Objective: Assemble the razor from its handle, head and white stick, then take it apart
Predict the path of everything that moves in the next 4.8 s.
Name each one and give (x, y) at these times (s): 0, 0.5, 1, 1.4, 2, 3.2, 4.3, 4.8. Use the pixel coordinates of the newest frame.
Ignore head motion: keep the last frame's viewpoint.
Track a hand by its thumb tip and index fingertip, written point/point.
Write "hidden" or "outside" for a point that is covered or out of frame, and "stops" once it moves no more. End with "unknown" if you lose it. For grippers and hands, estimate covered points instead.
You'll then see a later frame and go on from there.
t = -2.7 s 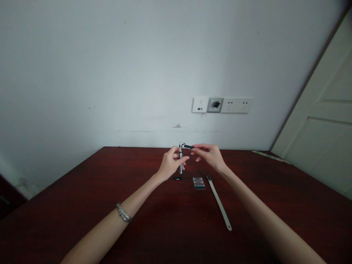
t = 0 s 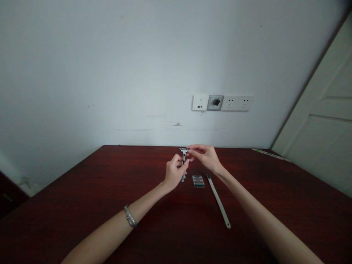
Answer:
grey and black razor handle: (184, 163) (184, 163) (184, 162) (184, 162) (185, 162) (183, 162) (178, 154) (179, 158)
black and green razor head: (184, 148) (184, 148) (184, 149) (184, 150) (184, 151) (185, 146) (177, 138) (179, 141)
left hand: (189, 161)/(183, 165) (188, 161)/(183, 165) (189, 161)/(184, 166) (189, 161)/(184, 166) (189, 161)/(185, 165) (189, 158)/(184, 162) (178, 146)/(185, 150) (181, 148)/(187, 154)
right hand: (188, 151)/(188, 150) (189, 152)/(188, 149) (189, 152)/(188, 150) (188, 153)/(187, 150) (189, 153)/(189, 151) (192, 150)/(188, 145) (178, 159)/(184, 169) (179, 164)/(184, 171)

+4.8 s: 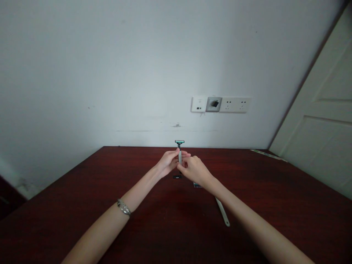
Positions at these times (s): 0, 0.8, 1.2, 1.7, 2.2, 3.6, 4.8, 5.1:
grey and black razor handle: (180, 158) (185, 180) (185, 188) stops
black and green razor head: (180, 142) (183, 166) (183, 174) stops
left hand: (181, 148)/(187, 154) (166, 156)/(167, 163) (167, 158)/(167, 164) (168, 158)/(168, 165) (169, 159)/(169, 166) (168, 170)/(168, 170) (175, 177)/(174, 177) (173, 177)/(173, 178)
right hand: (180, 164)/(184, 171) (185, 186)/(189, 189) (185, 193)/(188, 195) (184, 193)/(189, 194) (184, 191)/(189, 193) (196, 170)/(201, 176) (199, 165)/(204, 171) (199, 165)/(204, 172)

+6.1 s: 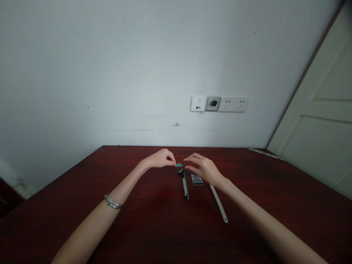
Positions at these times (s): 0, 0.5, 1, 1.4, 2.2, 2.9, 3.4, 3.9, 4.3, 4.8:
black and green razor head: (179, 165) (180, 167) (180, 168) (185, 164) (197, 178) stops
left hand: (174, 165)/(175, 167) (175, 166)/(176, 168) (176, 168)/(176, 170) (171, 156)/(171, 158) (161, 149)/(160, 156) (162, 152)/(160, 159) (162, 153)/(160, 160) (162, 153)/(160, 160) (162, 153)/(159, 160) (165, 151)/(164, 154)
right hand: (187, 167)/(183, 161) (185, 170)/(183, 167) (185, 170)/(184, 169) (189, 167)/(188, 166) (203, 179)/(202, 179) (202, 180)/(202, 180) (201, 181)/(201, 180) (200, 180)/(201, 181) (201, 177)/(202, 178) (204, 171)/(204, 169)

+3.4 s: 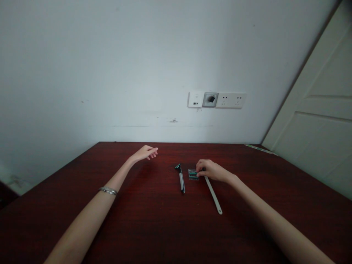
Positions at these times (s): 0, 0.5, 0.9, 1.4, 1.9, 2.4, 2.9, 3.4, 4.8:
grey and black razor handle: (181, 181) (181, 181) (181, 181) (181, 181) (181, 179) (180, 176) (211, 167) (264, 177) hidden
black and green razor head: (178, 166) (178, 166) (178, 166) (178, 166) (177, 167) (178, 167) (205, 153) (254, 164) (257, 168)
left hand: (159, 148)/(157, 155) (159, 149)/(157, 156) (159, 149)/(157, 155) (162, 146)/(161, 149) (168, 148)/(166, 152) (172, 149)/(171, 153) (183, 155)/(182, 157) (197, 175)/(194, 166) (193, 181)/(192, 171)
right hand: (197, 175)/(197, 174) (197, 174)/(197, 175) (197, 172)/(198, 173) (200, 165)/(200, 164) (176, 183)/(185, 183) (179, 185)/(181, 183) (213, 173)/(218, 181) (265, 181)/(272, 189) (240, 182)/(244, 187)

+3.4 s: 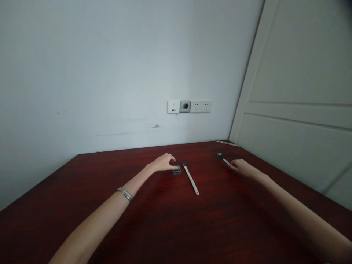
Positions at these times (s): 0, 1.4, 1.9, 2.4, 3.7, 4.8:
clear plastic cartridge case: (177, 170) (177, 169) (189, 169) (212, 159) (238, 161) (238, 161)
left hand: (178, 169)/(176, 162) (176, 175)/(175, 167) (187, 177)/(185, 169) (192, 172)/(189, 169) (175, 164)/(174, 167) (170, 165)/(171, 167)
right hand: (228, 165)/(233, 171) (209, 168)/(213, 171) (193, 178)/(189, 167) (215, 165)/(211, 156) (204, 162)/(207, 164) (192, 177)/(195, 181)

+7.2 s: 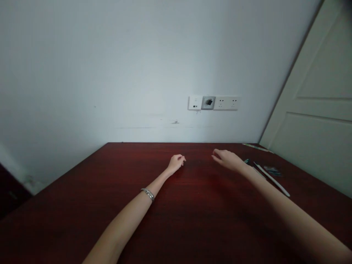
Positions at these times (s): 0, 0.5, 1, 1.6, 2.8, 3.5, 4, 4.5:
grey and black razor handle: (257, 171) (257, 171) (257, 171) (257, 171) (254, 169) (225, 156) (189, 161) (183, 160)
black and green razor head: (246, 161) (246, 161) (246, 161) (246, 161) (245, 161) (220, 143) (186, 147) (182, 146)
left hand: (183, 157)/(186, 162) (173, 155)/(175, 159) (169, 157)/(171, 160) (170, 157)/(172, 161) (170, 157)/(171, 161) (173, 152)/(174, 157) (190, 155)/(187, 158) (184, 155)/(181, 157)
right hand: (212, 157)/(214, 156) (196, 165)/(195, 162) (197, 164)/(195, 161) (215, 154)/(210, 151) (255, 172)/(257, 173) (224, 156)/(224, 160) (188, 161)/(189, 163) (188, 159)/(189, 162)

